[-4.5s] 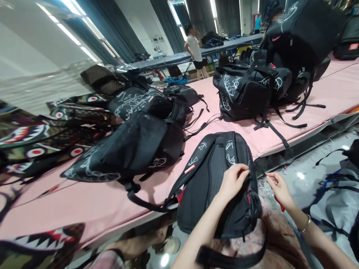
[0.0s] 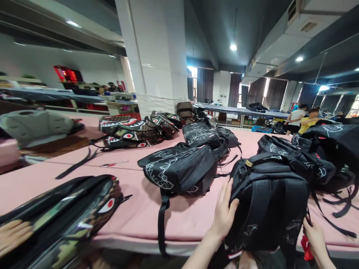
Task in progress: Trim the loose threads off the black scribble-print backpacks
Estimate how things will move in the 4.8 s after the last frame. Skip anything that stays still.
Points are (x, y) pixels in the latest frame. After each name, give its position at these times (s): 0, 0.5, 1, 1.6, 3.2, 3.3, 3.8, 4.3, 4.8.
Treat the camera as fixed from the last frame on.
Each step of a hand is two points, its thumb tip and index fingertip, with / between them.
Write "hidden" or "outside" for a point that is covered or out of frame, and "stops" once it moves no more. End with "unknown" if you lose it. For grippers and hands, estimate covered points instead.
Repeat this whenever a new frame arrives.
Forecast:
black scribble-print backpack: (265, 209) (266, 221) (258, 221) (261, 225) (272, 229) (271, 229) (278, 214) (271, 193) (263, 201)
thread snips with red tag: (307, 228) (287, 201) (293, 203) (277, 197) (264, 184) (264, 183) (306, 168) (321, 218) (257, 249)
left hand: (235, 198)/(232, 180) (242, 198)/(236, 177) (235, 177)/(235, 174) (242, 177)/(241, 180) (245, 182)/(245, 188) (244, 179)/(244, 186) (256, 196)/(252, 175) (248, 164)/(252, 154) (256, 178)/(256, 172)
right hand: (302, 213)/(302, 217) (288, 195)/(280, 181) (289, 199)/(281, 189) (273, 199)/(271, 187) (261, 187)/(263, 188) (262, 185)/(264, 187) (302, 160)/(296, 157) (309, 207)/(309, 193) (252, 241)/(267, 210)

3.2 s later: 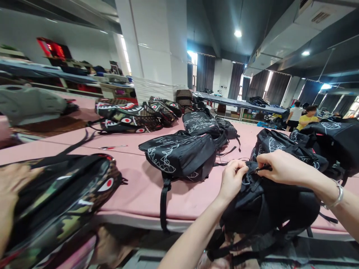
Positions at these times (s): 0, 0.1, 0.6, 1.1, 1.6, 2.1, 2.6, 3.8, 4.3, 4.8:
black scribble-print backpack: (268, 205) (267, 206) (274, 194) (268, 178) (261, 184) (260, 192) (260, 195) (261, 196) (262, 192) (259, 191)
thread snips with red tag: (264, 168) (264, 168) (303, 157) (310, 202) (253, 223) (242, 230) (275, 194) (270, 182) (268, 185) (275, 183)
left hand: (246, 167)/(246, 172) (245, 164)/(245, 170) (255, 180)/(253, 161) (249, 152)/(252, 144) (257, 163)/(257, 158) (266, 167)/(269, 167) (260, 160)/(259, 165) (259, 161)/(258, 165) (254, 157)/(252, 171) (254, 161)/(254, 162)
right hand: (261, 171)/(262, 172) (262, 170)/(264, 171) (300, 149)/(295, 146) (300, 192)/(301, 181) (248, 218)/(264, 193) (243, 236)/(247, 193) (273, 195)/(270, 187) (268, 181)/(264, 180) (261, 176)/(260, 172) (265, 178)/(269, 187)

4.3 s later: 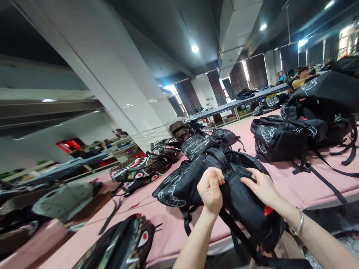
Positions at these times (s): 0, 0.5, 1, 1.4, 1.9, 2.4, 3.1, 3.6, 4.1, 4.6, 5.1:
black scribble-print backpack: (244, 196) (241, 196) (242, 199) (242, 201) (241, 200) (242, 203) (245, 196) (238, 185) (237, 184) (234, 186) (233, 187)
thread snips with red tag: (255, 182) (257, 179) (258, 182) (255, 185) (251, 190) (241, 191) (285, 195) (260, 203) (255, 195) (256, 195) (249, 197)
left hand: (213, 173)/(221, 184) (225, 171)/(227, 170) (212, 180)/(218, 186) (225, 186)/(226, 189) (223, 176)/(226, 181) (224, 177)/(227, 183) (228, 182)/(218, 168) (241, 206)/(236, 197) (239, 205)/(242, 202) (235, 202)/(236, 202) (234, 203)/(236, 203)
right hand: (244, 177)/(245, 172) (245, 180)/(254, 185) (247, 181)/(250, 182) (246, 184)/(247, 180) (248, 191)/(247, 184) (242, 193)/(240, 189) (271, 196)/(274, 200) (249, 201)/(253, 208) (245, 194)/(248, 200) (256, 200)/(253, 192) (250, 201)/(243, 193)

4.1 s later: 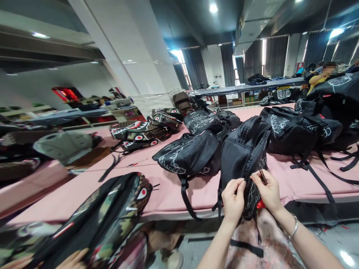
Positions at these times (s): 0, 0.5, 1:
thread snips with red tag: (263, 179) (262, 179) (255, 179)
right hand: (252, 175)/(254, 181) (262, 183)/(259, 176) (256, 183)/(250, 175)

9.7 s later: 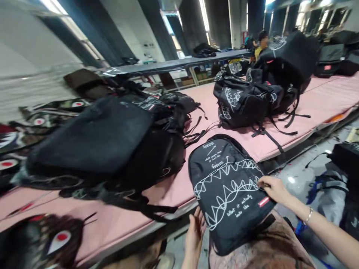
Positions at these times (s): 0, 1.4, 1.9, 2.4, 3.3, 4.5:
black scribble-print backpack: (229, 193) (229, 179) (231, 176) (234, 177) (237, 173) (232, 175)
thread snips with red tag: (261, 185) (280, 172) (286, 205) (282, 201) (287, 199) (281, 185)
right hand: (263, 186)/(256, 186) (277, 172)/(277, 175) (286, 205)/(286, 208) (277, 199)/(279, 201) (284, 200)/(282, 198) (280, 187)/(276, 186)

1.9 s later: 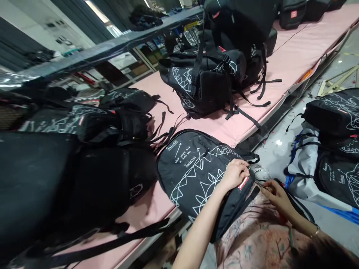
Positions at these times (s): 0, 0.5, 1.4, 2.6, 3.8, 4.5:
black scribble-print backpack: (202, 178) (204, 179) (206, 174) (204, 175) (200, 179) (195, 181)
thread snips with red tag: (264, 187) (259, 183) (265, 179) (257, 168) (246, 178) (252, 195)
left hand: (249, 174)/(248, 177) (248, 172)/(249, 175) (246, 178)/(249, 177) (237, 189)/(237, 191) (231, 190)/(234, 194) (227, 191)/(230, 194)
right hand: (262, 188)/(264, 188) (255, 184)/(257, 185) (262, 181)/(260, 179) (256, 170)/(252, 170) (248, 178)/(244, 181) (250, 198)/(250, 194)

